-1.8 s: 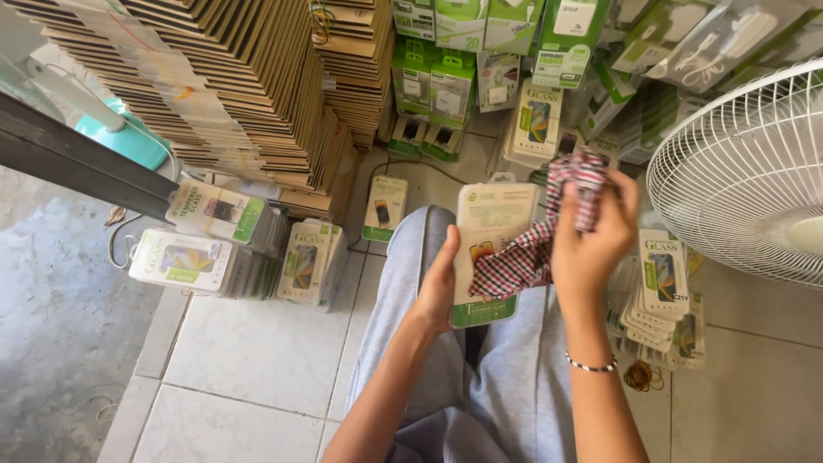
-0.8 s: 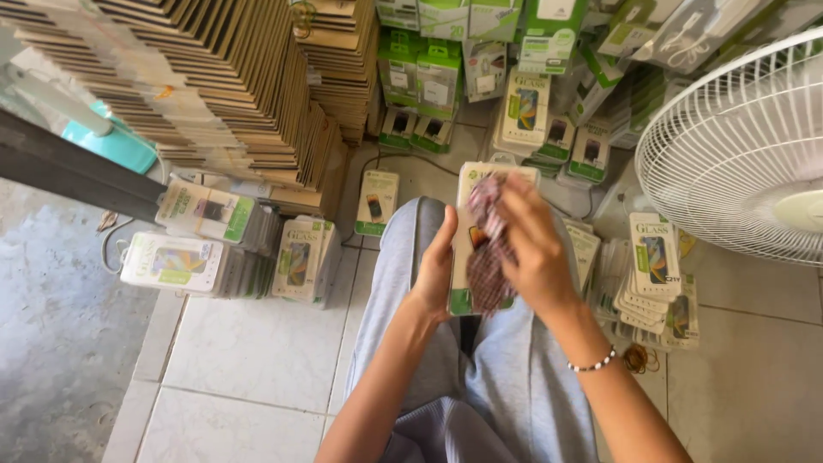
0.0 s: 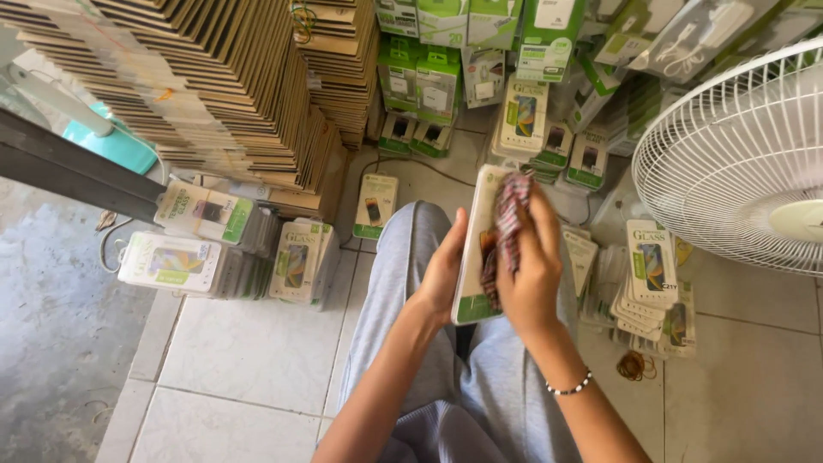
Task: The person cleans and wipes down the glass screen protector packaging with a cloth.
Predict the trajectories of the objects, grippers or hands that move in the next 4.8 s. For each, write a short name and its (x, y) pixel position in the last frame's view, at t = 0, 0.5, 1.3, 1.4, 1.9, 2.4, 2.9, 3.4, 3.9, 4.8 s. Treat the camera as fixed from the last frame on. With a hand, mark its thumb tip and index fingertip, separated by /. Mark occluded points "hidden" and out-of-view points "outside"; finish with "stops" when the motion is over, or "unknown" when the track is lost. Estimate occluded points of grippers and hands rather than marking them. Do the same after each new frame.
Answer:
red and white checkered cloth: (507, 231) (467, 228) (438, 329) (450, 309) (466, 258) (445, 308) (453, 290) (479, 276) (478, 306) (548, 235)
white and green screen protector package: (489, 244) (489, 234) (466, 221) (474, 220) (479, 215) (455, 194) (465, 222) (460, 224) (468, 208) (496, 255)
left hand: (457, 211)/(509, 222) (432, 202)/(491, 201) (425, 207)/(473, 191) (434, 209)/(476, 188) (440, 213)/(494, 201) (451, 207)/(445, 164) (426, 199)/(470, 187) (426, 209)/(473, 194) (455, 203)/(453, 186) (514, 282)/(496, 194)
right hand: (503, 227)/(511, 193) (458, 236)/(462, 213) (450, 321)/(448, 292) (461, 307)/(460, 273) (474, 249)/(478, 212) (453, 310)/(453, 270) (449, 303)/(457, 277) (481, 280)/(489, 258) (476, 312)/(481, 280) (541, 229)/(548, 214)

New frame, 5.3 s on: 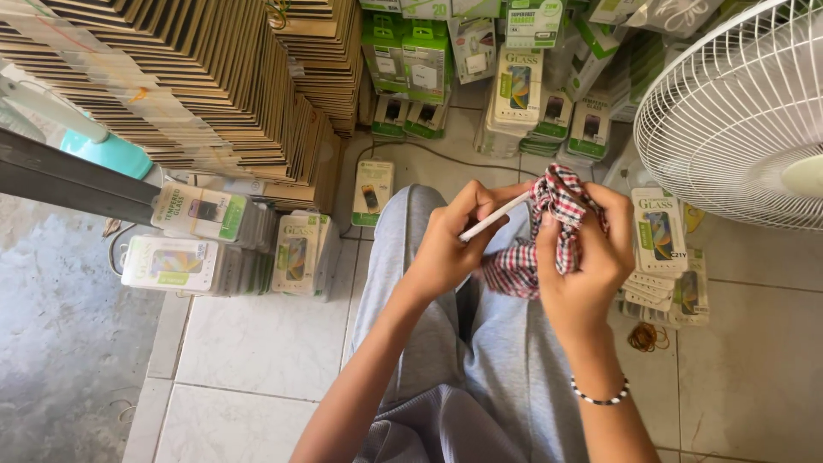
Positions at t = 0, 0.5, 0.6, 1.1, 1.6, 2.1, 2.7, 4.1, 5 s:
red and white checkered cloth: (547, 229) (526, 235) (507, 249) (515, 249) (587, 246) (519, 284) (535, 240) (514, 272) (502, 235)
white and green screen protector package: (496, 216) (510, 209) (503, 207) (513, 205) (516, 233) (498, 219) (504, 240) (467, 285) (488, 235)
left hand: (500, 219)/(480, 218) (512, 232)/(525, 177) (507, 233)/(521, 176) (514, 231)/(525, 173) (512, 245)/(521, 176) (512, 272)/(477, 149) (500, 261)/(536, 183) (490, 261)/(492, 177) (461, 205)/(500, 191)
right hand: (547, 216)/(557, 198) (509, 239)/(527, 225) (499, 249)/(516, 232) (502, 254)/(514, 230) (591, 222)/(590, 201) (517, 251)/(526, 232) (522, 234)/(533, 201) (508, 253)/(508, 216) (493, 221)/(501, 189)

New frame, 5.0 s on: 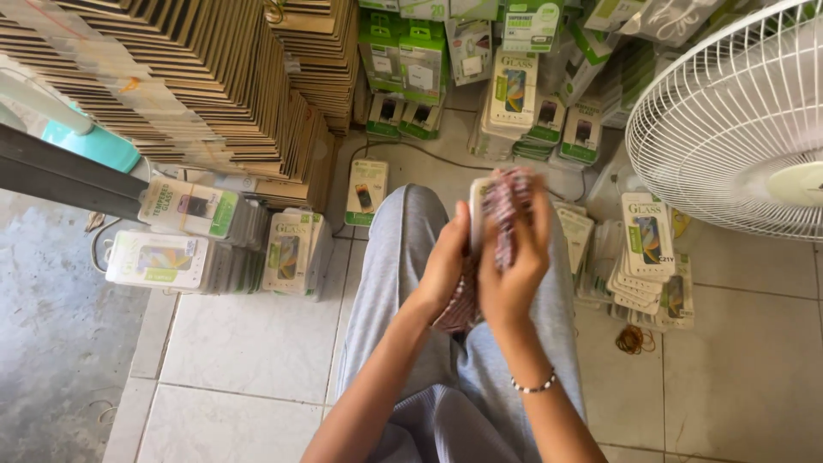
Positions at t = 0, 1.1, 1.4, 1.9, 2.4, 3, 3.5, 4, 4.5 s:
red and white checkered cloth: (499, 231) (493, 265) (466, 301) (491, 226) (400, 301) (388, 208) (388, 216) (383, 190) (550, 133)
white and green screen protector package: (484, 231) (453, 203) (460, 234) (466, 245) (410, 186) (366, 179) (376, 189) (369, 174) (366, 184)
left hand: (457, 201)/(495, 187) (462, 198)/(429, 168) (433, 195)/(494, 199) (441, 216)/(491, 219) (400, 177)/(394, 143) (344, 171)/(331, 148) (354, 188)/(347, 166) (353, 179)/(345, 158) (452, 111)/(460, 96)
right hand: (489, 217)/(499, 185) (480, 259)/(494, 240) (462, 300)/(466, 262) (493, 188)/(502, 153) (426, 245)/(423, 226) (376, 174)/(385, 177) (381, 190)/(390, 192) (381, 157)/(387, 160) (570, 97)/(575, 86)

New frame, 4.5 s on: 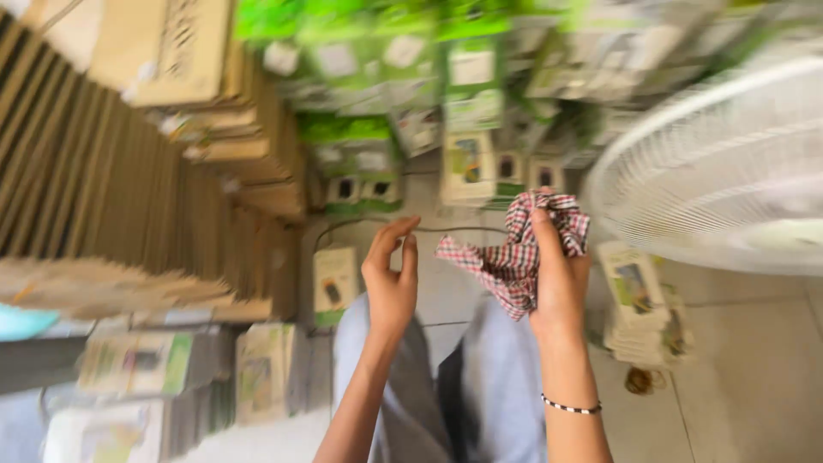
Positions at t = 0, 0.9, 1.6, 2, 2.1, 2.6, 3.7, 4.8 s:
red and white checkered cloth: (521, 251) (561, 346) (576, 328) (590, 307) (528, 339) (484, 342) outside outside
white and green screen protector package: (554, 288) (542, 295) (546, 273) (486, 299) (479, 320) (468, 356) (472, 334) (481, 351)
left hand: (411, 238)/(416, 221) (534, 312)/(522, 293) (561, 274)/(546, 261) (478, 299)/(504, 286) (447, 311)/(498, 298) (412, 341)/(479, 319) (461, 402)/(479, 348) (463, 415)/(493, 361)
right hand: (534, 215)/(535, 197) (563, 320)/(567, 314) (587, 305)/(577, 299) (603, 296)/(604, 268) (526, 337)/(546, 298) (481, 342)/(474, 310) (489, 451)/(487, 415) outside/(503, 440)

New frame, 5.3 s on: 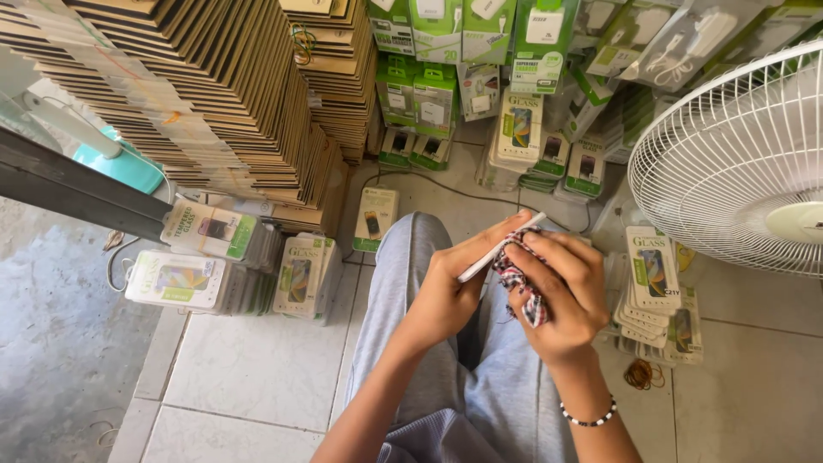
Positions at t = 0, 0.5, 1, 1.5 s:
red and white checkered cloth: (519, 273) (562, 265) (613, 246) (523, 246)
white and green screen protector package: (500, 247) (494, 248) (480, 265) (462, 297)
left hand: (483, 269)/(521, 221) (476, 268)/(519, 222) (483, 254)/(490, 226) (461, 233)/(485, 240)
right hand: (511, 273)/(512, 246) (561, 258)/(560, 230) (611, 224)/(597, 202) (516, 233)/(505, 199)

